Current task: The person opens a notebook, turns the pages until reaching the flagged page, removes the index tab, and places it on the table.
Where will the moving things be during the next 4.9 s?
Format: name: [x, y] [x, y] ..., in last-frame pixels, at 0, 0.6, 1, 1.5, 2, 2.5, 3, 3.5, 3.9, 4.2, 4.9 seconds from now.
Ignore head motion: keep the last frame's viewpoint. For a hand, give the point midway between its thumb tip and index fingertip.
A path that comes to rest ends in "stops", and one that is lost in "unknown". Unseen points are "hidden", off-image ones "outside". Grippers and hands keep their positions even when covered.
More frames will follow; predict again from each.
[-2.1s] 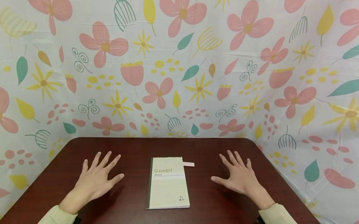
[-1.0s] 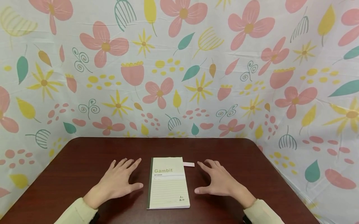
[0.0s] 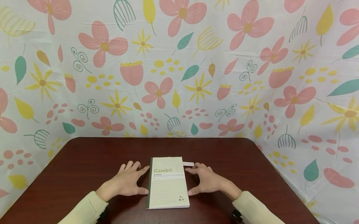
pale green Gambit notebook: [168, 182] [168, 182] [169, 181] [168, 180] [168, 180] [167, 179] [163, 180] [163, 186] [159, 179] [157, 180] [150, 181]
left hand: [155, 179] [157, 180] [156, 180] [156, 180] [156, 181] [156, 179] [152, 163] [151, 156] [149, 153] [148, 152] [137, 158]
right hand: [192, 181] [192, 181] [192, 181] [192, 174] [189, 170] [182, 165] [171, 161] [161, 168] [156, 175] [155, 178] [155, 185]

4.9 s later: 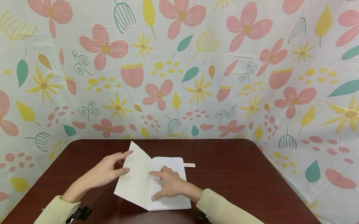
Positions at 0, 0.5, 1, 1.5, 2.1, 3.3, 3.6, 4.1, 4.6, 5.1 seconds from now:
left hand: [138, 160] [129, 167] [126, 173] [124, 177] [124, 181] stops
right hand: [156, 187] [162, 186] [173, 186] [182, 187] [187, 188] [184, 187] [182, 186] [178, 183] [176, 176] [171, 173]

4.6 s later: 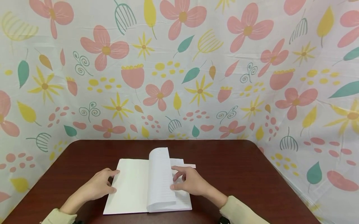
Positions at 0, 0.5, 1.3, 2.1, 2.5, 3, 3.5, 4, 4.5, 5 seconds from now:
left hand: [124, 181] [124, 181] [124, 180] [125, 174] [123, 171] [122, 176] [122, 177] [122, 180] stops
right hand: [176, 177] [171, 174] [158, 176] [151, 177] [151, 183] [152, 186] [159, 186] [176, 183] [189, 183] [189, 186]

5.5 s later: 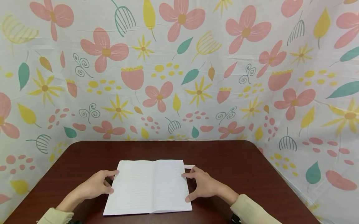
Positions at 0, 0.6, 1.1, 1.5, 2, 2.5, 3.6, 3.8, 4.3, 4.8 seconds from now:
right hand: [189, 187] [189, 188] [189, 188] [188, 188] [187, 188] [187, 186] [181, 183] [181, 181] [181, 176] [180, 173]

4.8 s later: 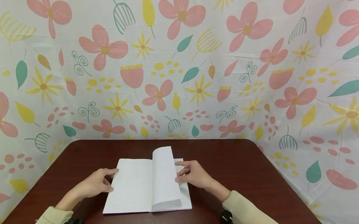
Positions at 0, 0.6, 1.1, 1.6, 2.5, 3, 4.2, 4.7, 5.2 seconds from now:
right hand: [180, 171] [174, 170] [169, 170] [162, 172] [152, 175] [148, 178] [152, 184] [166, 182] [184, 181]

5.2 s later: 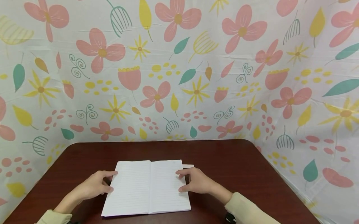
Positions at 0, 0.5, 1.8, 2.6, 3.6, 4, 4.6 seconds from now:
right hand: [182, 182] [188, 184] [187, 186] [183, 185] [180, 177] [179, 174] [178, 171]

